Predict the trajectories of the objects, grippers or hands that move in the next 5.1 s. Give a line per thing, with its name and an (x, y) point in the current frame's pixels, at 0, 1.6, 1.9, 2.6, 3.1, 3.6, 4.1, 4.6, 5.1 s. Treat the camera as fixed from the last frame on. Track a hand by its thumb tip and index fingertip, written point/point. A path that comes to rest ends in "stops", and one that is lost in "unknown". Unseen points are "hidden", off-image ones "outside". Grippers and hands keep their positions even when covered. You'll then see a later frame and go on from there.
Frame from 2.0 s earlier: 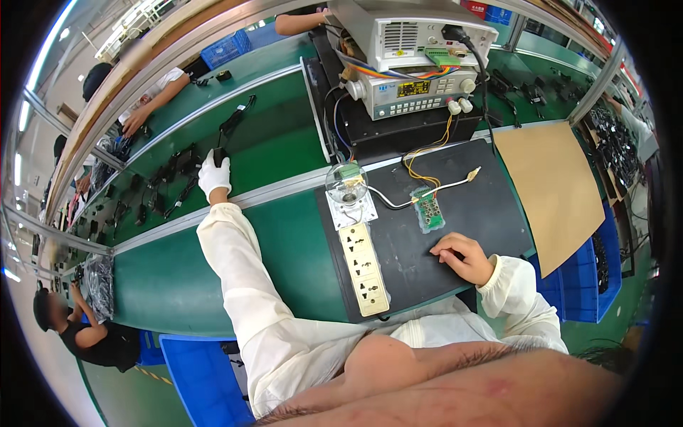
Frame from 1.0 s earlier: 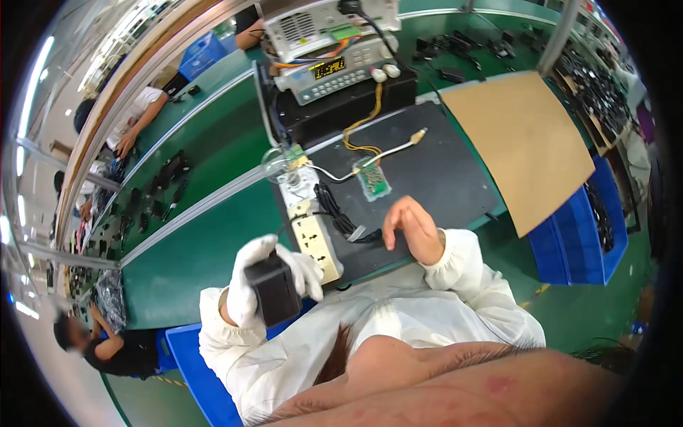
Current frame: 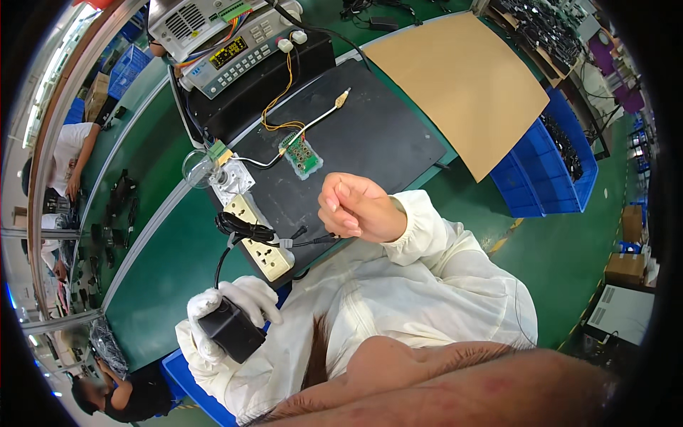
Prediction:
black power adapter with cable: (232, 330) (236, 329) (237, 324) (267, 342) (229, 221) (236, 215) stops
left hand: (228, 339)/(238, 314) (217, 333)/(220, 293) (217, 345)/(219, 281) (227, 351)/(256, 310) (207, 207)/(219, 198) (216, 195)/(226, 188) (219, 200)/(230, 192) (176, 194)/(174, 190) (149, 192)/(130, 190)
right hand: (342, 182)/(340, 208) (345, 191)/(338, 209) (346, 180)/(341, 201) (296, 265)/(285, 248) (306, 208)/(309, 223) (296, 148)/(291, 146) (297, 146)/(292, 142) (300, 147)/(292, 137) (303, 136)/(297, 136)

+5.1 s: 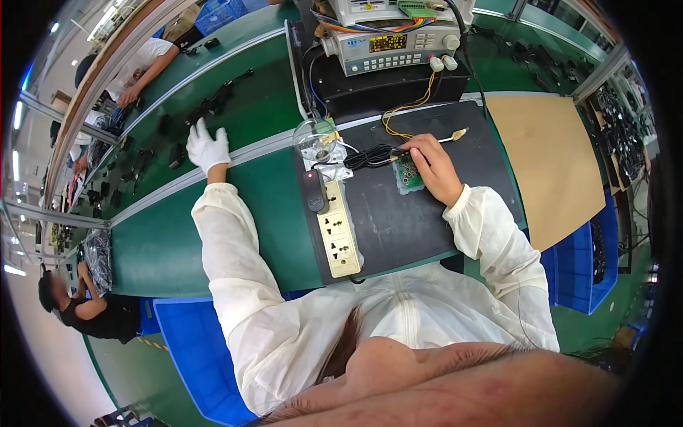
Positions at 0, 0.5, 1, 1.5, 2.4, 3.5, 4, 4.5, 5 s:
black power adapter with cable: (314, 191) (314, 190) (314, 188) (318, 186) (318, 186) (312, 190) (311, 192) (219, 247) (311, 384)
black power adapter with cable: (196, 116) (206, 150) (268, 262) (298, 278) (330, 240) (325, 244) (327, 248) (323, 245) (322, 245)
left hand: (224, 128)/(205, 118) (203, 139)/(202, 138) (229, 238)/(259, 214) (260, 255)/(292, 245) (317, 227)/(326, 219) (339, 204)/(310, 163) (338, 207)/(310, 168) (254, 259)/(191, 212) (315, 406)/(276, 324)

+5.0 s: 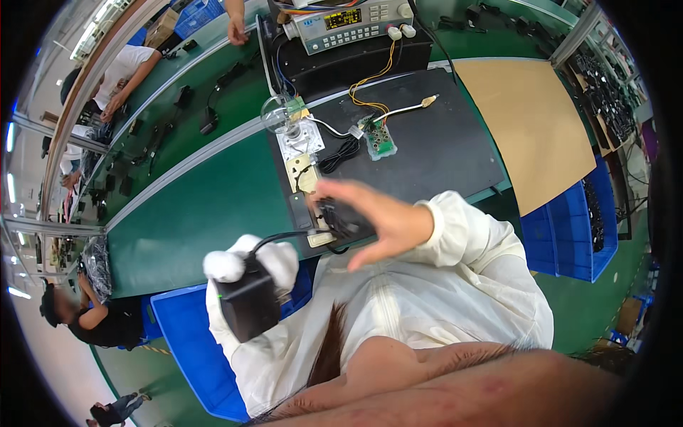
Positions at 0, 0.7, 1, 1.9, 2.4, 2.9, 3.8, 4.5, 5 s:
black power adapter with cable: (249, 302) (470, 109) (468, 55) hidden hidden hidden hidden hidden hidden
black power adapter with cable: (304, 220) (301, 217) (301, 217) (303, 221) (293, 225) (383, 202) (470, 38) hidden hidden
black power adapter with cable: (184, 97) (184, 97) (184, 97) (184, 97) (184, 97) (184, 97) (184, 97) (184, 97) (207, 134)
left hand: (283, 360)/(234, 261) (277, 195)/(259, 176) (250, 184)/(237, 174) (339, 239)/(292, 194) (313, 235)/(290, 204) (382, 229)/(370, 186) (245, 191)/(224, 179) (181, 145)/(182, 150) (190, 180)/(200, 162)
right hand: (352, 232)/(333, 186) (488, 107)/(461, 87) (458, 49)/(461, 52) (378, 140)/(369, 131) (397, 93)/(391, 88) (385, 241)/(364, 200) (463, 36)/(469, 29) (424, 160)/(416, 160) (362, 162)/(351, 175)

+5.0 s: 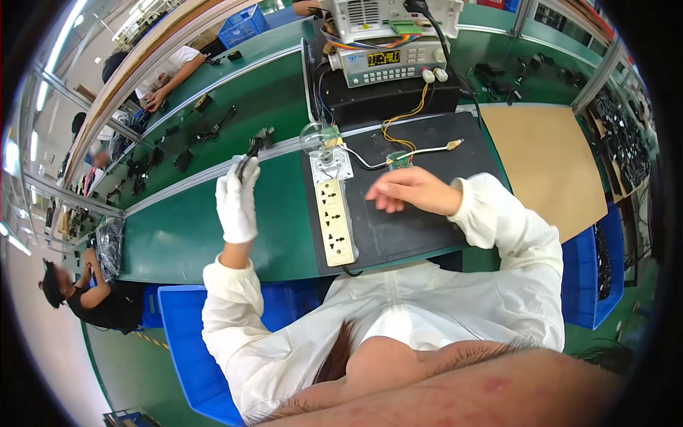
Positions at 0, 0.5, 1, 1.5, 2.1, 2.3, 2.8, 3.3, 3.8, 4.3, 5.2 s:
black power adapter with cable: (263, 138) (303, 178) (308, 182) (316, 191) stops
left hand: (232, 175)/(243, 162) (329, 234)/(337, 211) (314, 187)/(314, 171) (307, 168)/(315, 163) (311, 168)/(319, 162) (306, 173)/(320, 168) stops
right hand: (385, 185)/(374, 195) (379, 215)/(375, 229) (429, 175)/(434, 192) (402, 174)/(401, 174) (406, 155)/(405, 148) (407, 161)/(406, 152) (408, 162)/(406, 154) (408, 160)/(407, 151) (406, 167)/(404, 158) (411, 158)/(405, 151) (408, 166)/(404, 157)

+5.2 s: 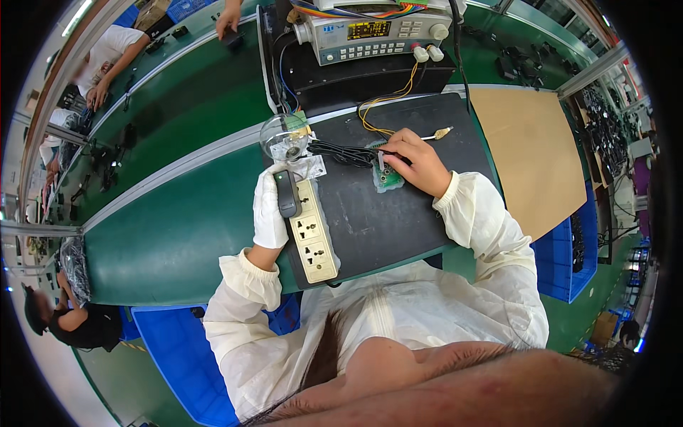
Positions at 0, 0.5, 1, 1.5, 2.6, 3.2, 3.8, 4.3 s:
black power adapter with cable: (286, 193) (286, 193) (280, 196) (379, 196) hidden hidden hidden hidden
black power adapter with cable: hidden hidden hidden hidden (107, 182) (107, 182) (114, 174) (266, 395)
left hand: (268, 177)/(289, 168) (270, 180)/(282, 166) (299, 194)/(271, 164) (351, 262)/(333, 230) (164, 171)/(140, 175) (145, 157)/(130, 158) (125, 169)/(126, 165) (175, 175)/(187, 159)
right hand: (389, 159)/(385, 149) (386, 156)/(388, 146) (386, 153)/(384, 145) (399, 223)/(375, 173) (475, 98)/(462, 104) (428, 202)/(423, 201) (429, 197)/(423, 197) (365, 218)/(382, 103)

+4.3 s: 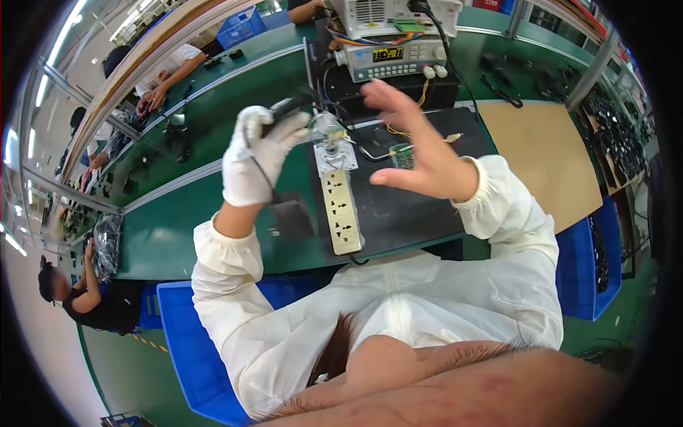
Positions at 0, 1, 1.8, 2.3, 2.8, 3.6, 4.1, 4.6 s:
black power adapter with cable: (290, 218) (423, 215) (322, 171) (328, 161) (326, 163) (326, 172) stops
black power adapter with cable: hidden (235, 122) (235, 122) (235, 122) (235, 122) (235, 122) (229, 108) (244, 98)
left hand: (256, 125)/(265, 119) (392, 223)/(418, 228) (322, 174)/(309, 158) (333, 166)/(319, 153) (335, 166)/(321, 151) (216, 141)/(201, 151) (230, 132)/(215, 134) (203, 155)/(194, 149)
right hand: (377, 162)/(379, 83) (428, 198)/(421, 143) (409, 209)/(397, 213) (410, 173)/(404, 169) (410, 149)/(406, 143) (423, 142)/(416, 136) (431, 136)/(423, 131) (427, 136)/(421, 128)

